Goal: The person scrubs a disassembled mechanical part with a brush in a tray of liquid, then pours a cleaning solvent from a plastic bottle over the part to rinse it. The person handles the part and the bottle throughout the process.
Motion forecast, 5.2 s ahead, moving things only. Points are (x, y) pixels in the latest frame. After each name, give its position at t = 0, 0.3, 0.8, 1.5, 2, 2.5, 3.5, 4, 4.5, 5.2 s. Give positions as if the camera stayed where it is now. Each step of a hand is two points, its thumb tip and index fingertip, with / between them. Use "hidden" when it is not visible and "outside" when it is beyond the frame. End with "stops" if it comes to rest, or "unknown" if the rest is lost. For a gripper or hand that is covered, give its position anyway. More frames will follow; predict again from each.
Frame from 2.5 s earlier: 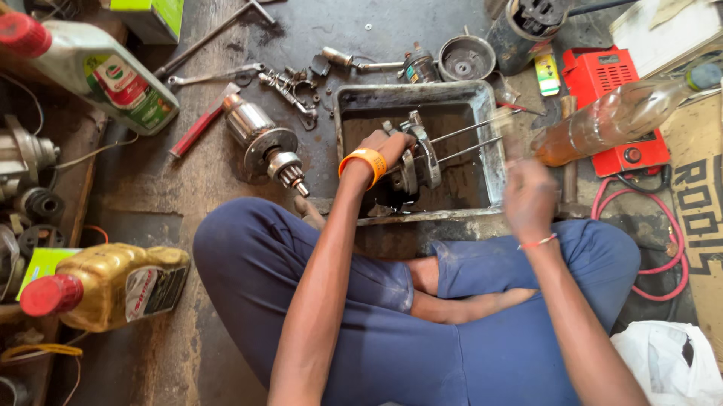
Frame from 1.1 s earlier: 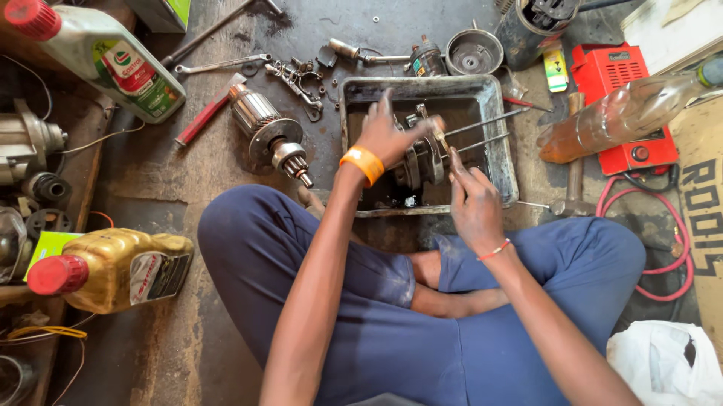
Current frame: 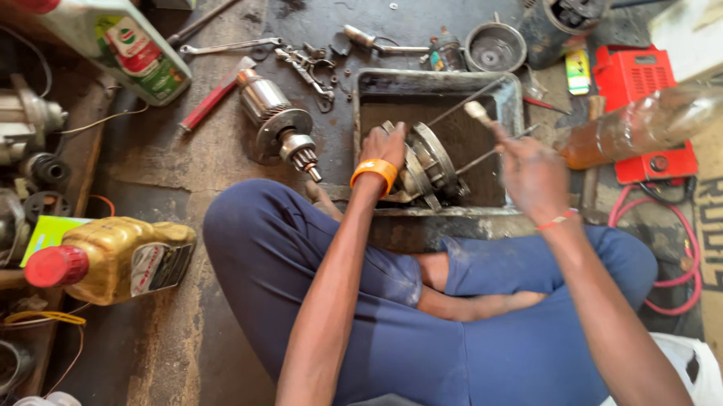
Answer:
metal starter motor housing with two long bolts: (424, 165) (431, 170) (428, 161) (425, 162) (424, 166) (431, 154) (423, 138) (423, 137) (424, 128) (427, 152)
small cleaning brush: (493, 126) (569, 131) (469, 149) (477, 105) (479, 110) (538, 147) (488, 181) (475, 169) (502, 141) (485, 180)
left hand: (401, 123)/(385, 138) (404, 123)/(391, 139) (391, 122)/(394, 139) (391, 127)/(391, 141) (392, 133)/(391, 143) (410, 117)/(384, 112) (419, 129)/(395, 96) (418, 125)/(388, 96) (415, 115)/(384, 93) (397, 108)/(386, 116)
right hand: (499, 148)/(488, 124) (562, 160)/(555, 153) (469, 152)/(465, 146) (481, 136)/(474, 135) (479, 125)/(477, 115) (547, 170)/(541, 165) (499, 197)/(499, 193) (488, 195)/(486, 180) (496, 175)/(488, 173) (505, 192)/(506, 177)

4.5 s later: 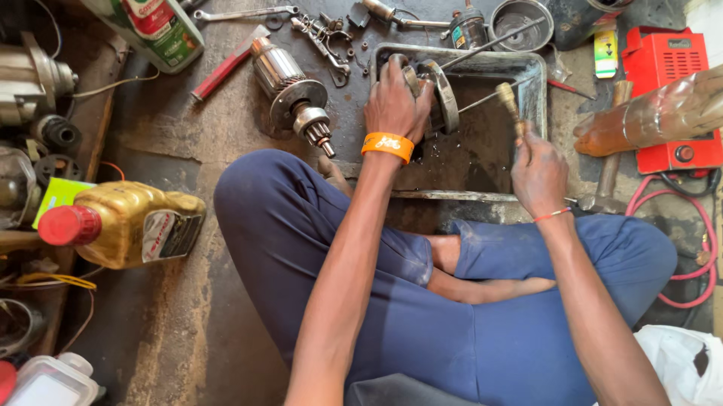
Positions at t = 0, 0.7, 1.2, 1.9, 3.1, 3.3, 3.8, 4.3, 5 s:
metal starter motor housing with two long bolts: (436, 98) (436, 126) (436, 121) (454, 111) (458, 109) (433, 98) (443, 128) (438, 133) (440, 133)
small cleaning brush: (515, 116) (494, 155) (531, 115) (481, 162) (514, 147) (542, 132) (515, 146) (555, 124) (488, 150)
left hand: (428, 84)/(397, 59) (409, 77)/(396, 86) (402, 80)/(397, 99) (443, 83)/(411, 61) (455, 95)/(428, 58) (422, 71)/(390, 49) (413, 82)/(400, 97) (411, 88)/(401, 105) (414, 86)/(402, 104)
right hand: (506, 151)/(498, 149) (515, 168)/(516, 153) (528, 148)/(526, 139) (495, 162)/(491, 165) (529, 165)/(528, 159) (541, 166)/(539, 164) (532, 156)/(531, 136) (561, 146)/(565, 131) (517, 161)/(515, 155)

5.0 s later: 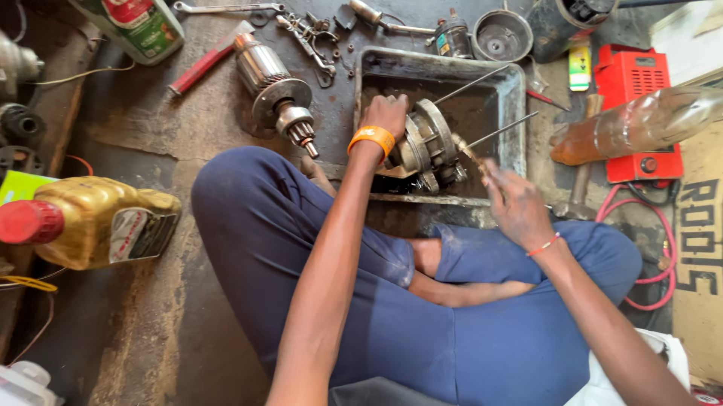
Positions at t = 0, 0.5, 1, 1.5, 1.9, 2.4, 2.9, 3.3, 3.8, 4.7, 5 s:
metal starter motor housing with two long bolts: (428, 142) (428, 143) (418, 140) (430, 150) (432, 140) (445, 125) (424, 119) (420, 112) (418, 108) (425, 117) (430, 121)
small cleaning brush: (476, 160) (492, 164) (511, 150) (475, 184) (476, 179) (508, 168) (491, 157) (479, 158) (439, 129) (452, 144) (462, 143)
left hand: (403, 94)/(391, 112) (405, 95)/(398, 109) (398, 94)/(386, 107) (419, 108)/(420, 79) (437, 121)/(428, 87) (425, 116)/(449, 55) (415, 124)/(447, 66) (407, 151)/(367, 89) (405, 161)/(398, 95) (404, 159)/(409, 111) (416, 166)/(411, 113)
right hand: (503, 171)/(501, 165) (513, 182)/(511, 162) (516, 171)/(516, 154) (484, 199)/(482, 182) (496, 201)/(491, 181) (512, 194)/(508, 178) (501, 171)/(494, 163) (483, 165)/(483, 167) (444, 160)/(436, 151) (468, 175)/(465, 170) (464, 175)/(459, 169)

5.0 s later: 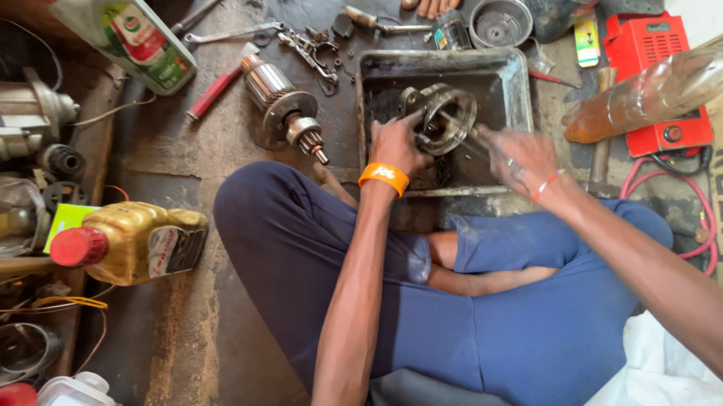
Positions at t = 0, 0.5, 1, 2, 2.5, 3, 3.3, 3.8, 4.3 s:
metal starter motor housing with two long bolts: (442, 117) (443, 122) (446, 121) (446, 120) (465, 94) (459, 111) (450, 115) stops
small cleaning brush: (474, 134) (476, 133) (479, 121) (484, 140) (531, 140) (524, 149) (493, 135) (496, 134) (473, 138)
left hand: (432, 161)/(422, 112) (435, 155)/(428, 112) (436, 157)/(426, 133) (425, 147)/(424, 111) (461, 109)/(460, 48) (449, 73)/(440, 43) (447, 72)/(436, 45) (450, 68)/(439, 46) (449, 67)/(439, 54)
right hand: (480, 165)/(475, 160) (489, 148)/(474, 120) (499, 151)/(495, 146) (485, 143)/(468, 133) (539, 154)/(529, 143) (546, 165)/(533, 150) (505, 149)/(488, 134) (521, 160)/(493, 136) (485, 162)/(467, 153)

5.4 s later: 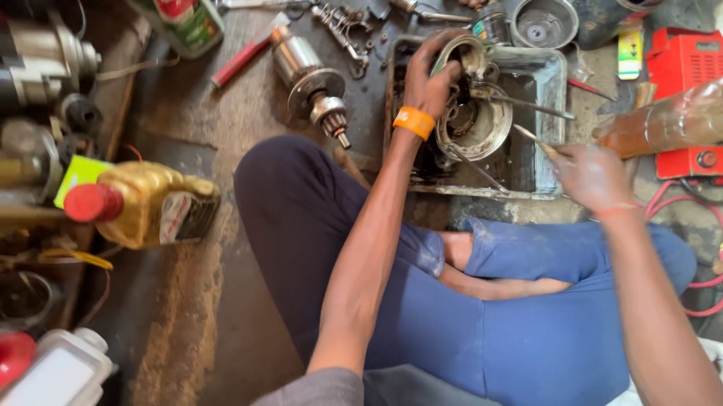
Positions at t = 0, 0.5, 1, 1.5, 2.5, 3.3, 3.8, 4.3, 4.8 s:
small cleaning brush: (543, 147) (525, 149) (521, 167) (516, 156) (487, 146) (483, 102) (497, 75) (515, 99) (547, 146)
left hand: (455, 67)/(460, 35) (462, 67)/(458, 36) (442, 58)/(437, 40) (445, 64)/(433, 44) (448, 64)/(443, 46) (471, 53)/(469, 45) (465, 39)/(461, 37) (460, 29)/(461, 32) (441, 29)/(456, 42)
right hand: (554, 162)/(556, 153) (567, 177)/(550, 154) (551, 184)/(526, 164) (541, 185)/(526, 162) (492, 168)/(482, 150) (486, 122)/(487, 117) (527, 108)/(509, 88) (559, 119)/(540, 95) (552, 155)/(548, 139)

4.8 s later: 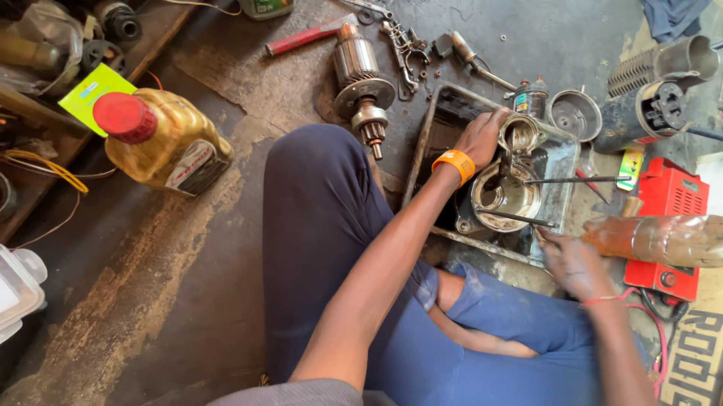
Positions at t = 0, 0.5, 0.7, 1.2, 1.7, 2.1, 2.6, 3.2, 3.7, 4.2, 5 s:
metal starter motor housing with two long bolts: (508, 180) (509, 182) (510, 184) (511, 183) (516, 185) (523, 185) (523, 185) (519, 191) (509, 175) (502, 168) (507, 167)
small cleaning brush: (540, 237) (588, 151) (588, 136) (557, 139) (570, 143) (578, 124) (555, 132) (629, 145) (517, 240) (518, 179) (518, 180)
left hand: (503, 103)/(504, 119) (508, 112)/(515, 119) (510, 113)/(517, 116) (519, 104)/(523, 110) (526, 96)/(522, 125) (535, 102)/(521, 129) (535, 105)/(527, 126) (551, 132)/(532, 122) (520, 114)/(522, 111) (521, 107)/(518, 104) (516, 105)/(513, 102)
right hand: (543, 247)/(542, 231) (637, 169)/(622, 149) (613, 155)/(600, 142) (583, 149)/(570, 139) (594, 151)/(584, 139) (595, 141)/(584, 134) (591, 142)/(563, 127) (644, 211)/(636, 195) (529, 247)/(527, 243) (528, 191)/(526, 182) (533, 198)/(524, 182)

